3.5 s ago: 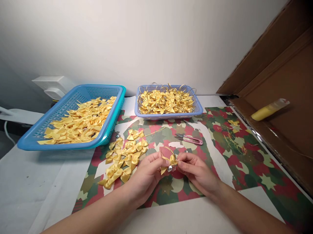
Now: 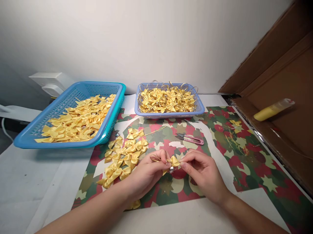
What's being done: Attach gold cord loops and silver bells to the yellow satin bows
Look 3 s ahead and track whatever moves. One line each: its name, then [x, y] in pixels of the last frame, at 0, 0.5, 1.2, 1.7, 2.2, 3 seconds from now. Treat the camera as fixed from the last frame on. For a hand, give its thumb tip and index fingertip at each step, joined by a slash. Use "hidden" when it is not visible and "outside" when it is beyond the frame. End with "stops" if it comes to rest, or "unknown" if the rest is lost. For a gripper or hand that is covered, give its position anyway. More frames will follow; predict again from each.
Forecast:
left hand: [174, 165]/[163, 165] [172, 164]/[162, 166] [169, 163]/[163, 157] [167, 160]/[160, 155] [169, 160]/[159, 161] [170, 162]/[163, 161]
right hand: [180, 161]/[181, 167] [181, 160]/[181, 166] [180, 163]/[179, 169] [178, 161]/[178, 167] [179, 176]/[174, 177] [186, 171]/[175, 174]

